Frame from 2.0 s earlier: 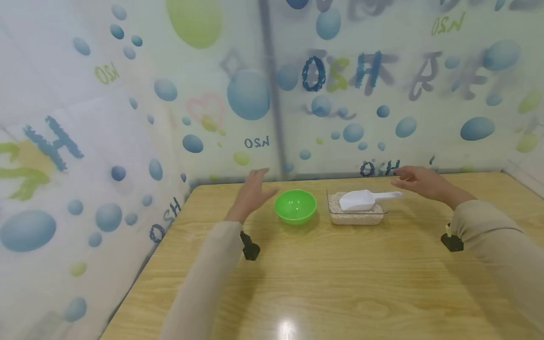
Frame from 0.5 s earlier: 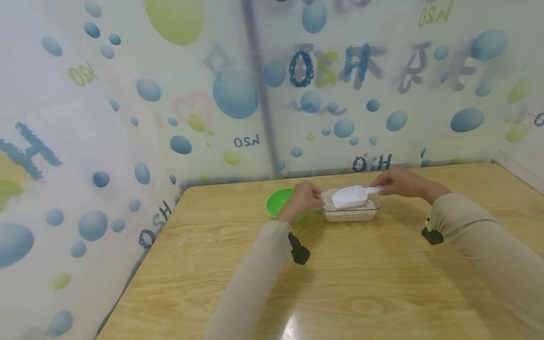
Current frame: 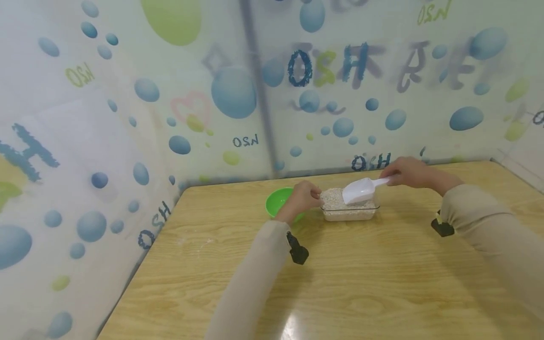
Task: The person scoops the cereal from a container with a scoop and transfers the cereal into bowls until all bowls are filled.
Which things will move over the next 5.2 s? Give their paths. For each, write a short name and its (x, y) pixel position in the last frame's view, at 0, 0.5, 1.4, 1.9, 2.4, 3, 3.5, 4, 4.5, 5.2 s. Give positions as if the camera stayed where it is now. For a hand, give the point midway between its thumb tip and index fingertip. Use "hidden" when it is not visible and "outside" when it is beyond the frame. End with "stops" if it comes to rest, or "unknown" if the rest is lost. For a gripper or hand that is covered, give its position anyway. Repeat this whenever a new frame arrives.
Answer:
white plastic scoop: (363, 189) (371, 180) (352, 189) (346, 192) (344, 192) (354, 187) (352, 182) (332, 184) (312, 189) (300, 194)
left hand: (318, 197) (318, 197) (316, 203) (318, 197) (318, 198) (315, 199) (300, 189) (275, 189) (263, 200) (266, 203)
right hand: (379, 181) (383, 168) (365, 184) (357, 188) (358, 188) (370, 184) (368, 180) (350, 180) (328, 183) (312, 189)

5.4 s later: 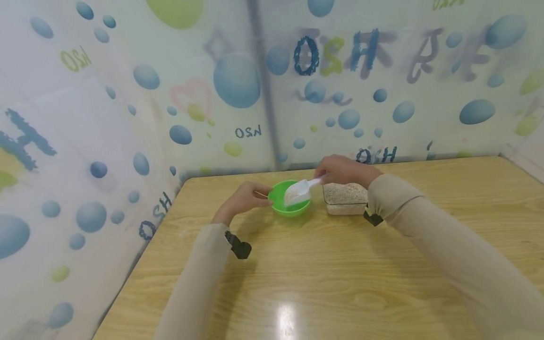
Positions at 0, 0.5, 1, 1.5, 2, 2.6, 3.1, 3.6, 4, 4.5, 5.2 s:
white plastic scoop: (302, 190) (298, 192) (296, 188) (300, 186) (306, 180) (329, 168) (353, 169) (369, 173) (374, 172) (372, 177) (369, 183)
left hand: (269, 197) (270, 198) (268, 199) (269, 198) (269, 196) (282, 187) (311, 187) (321, 191) (322, 192) (316, 192) (317, 194)
right hand: (313, 182) (307, 183) (305, 178) (308, 176) (317, 170) (342, 159) (365, 161) (378, 161) (382, 160) unknown

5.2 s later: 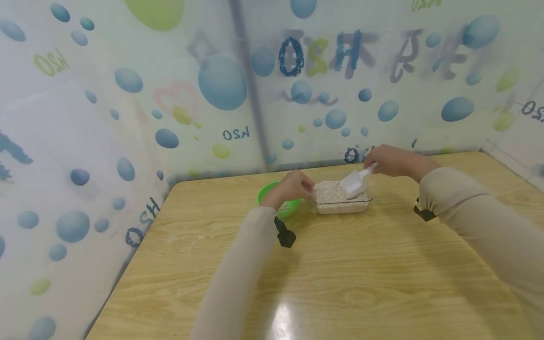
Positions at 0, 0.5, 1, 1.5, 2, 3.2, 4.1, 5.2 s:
white plastic scoop: (356, 181) (352, 184) (351, 186) (353, 186) (355, 184) (343, 175) (319, 176) (300, 184)
right hand: (364, 171) (360, 178) (362, 180) (367, 180) (371, 179) (360, 172) (335, 171) (314, 176)

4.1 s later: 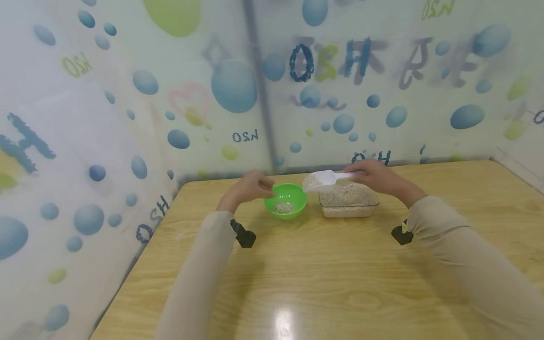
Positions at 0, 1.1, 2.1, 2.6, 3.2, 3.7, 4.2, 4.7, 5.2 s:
white plastic scoop: (326, 179) (307, 187) (302, 185) (299, 186) (301, 185) (305, 179) (324, 172) (348, 175) (361, 180)
left hand: (271, 189) (266, 201) (266, 200) (265, 200) (266, 200) (266, 201) (268, 195) (297, 191) (315, 194)
right hand: (342, 175) (321, 179) (312, 173) (307, 174) (308, 174) (315, 168) (337, 162) (360, 165) (372, 168)

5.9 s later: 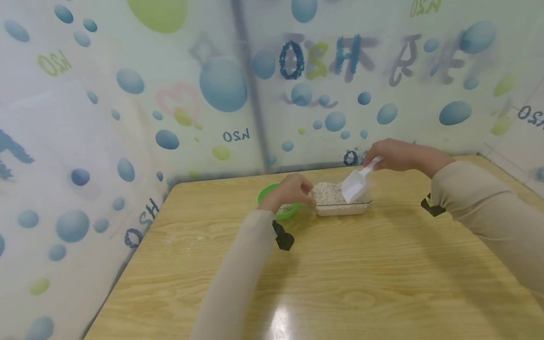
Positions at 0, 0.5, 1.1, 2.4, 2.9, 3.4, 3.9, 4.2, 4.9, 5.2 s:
white plastic scoop: (357, 183) (354, 186) (352, 189) (348, 186) (343, 186) (342, 189) (346, 188) (348, 188) (350, 180) (340, 177)
left hand: (310, 195) (310, 199) (311, 196) (312, 196) (312, 195) (312, 196) (312, 196) (312, 196) (301, 189) (288, 185)
right hand: (364, 168) (360, 174) (359, 181) (357, 179) (351, 180) (354, 182) (360, 182) (362, 182) (364, 177) (357, 174)

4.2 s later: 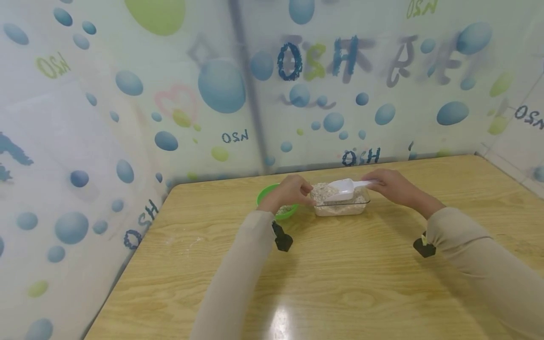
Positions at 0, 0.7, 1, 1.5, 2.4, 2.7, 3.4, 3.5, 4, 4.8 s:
white plastic scoop: (346, 188) (348, 181) (339, 177) (320, 178) (308, 184) (306, 180) (302, 181) (301, 182) (293, 190) (290, 194)
left hand: (310, 196) (300, 189) (287, 186) (264, 189) (257, 200) stops
right hand: (361, 182) (362, 177) (355, 174) (337, 174) (322, 176) (318, 170) (312, 170) (311, 171) (303, 179) (295, 181)

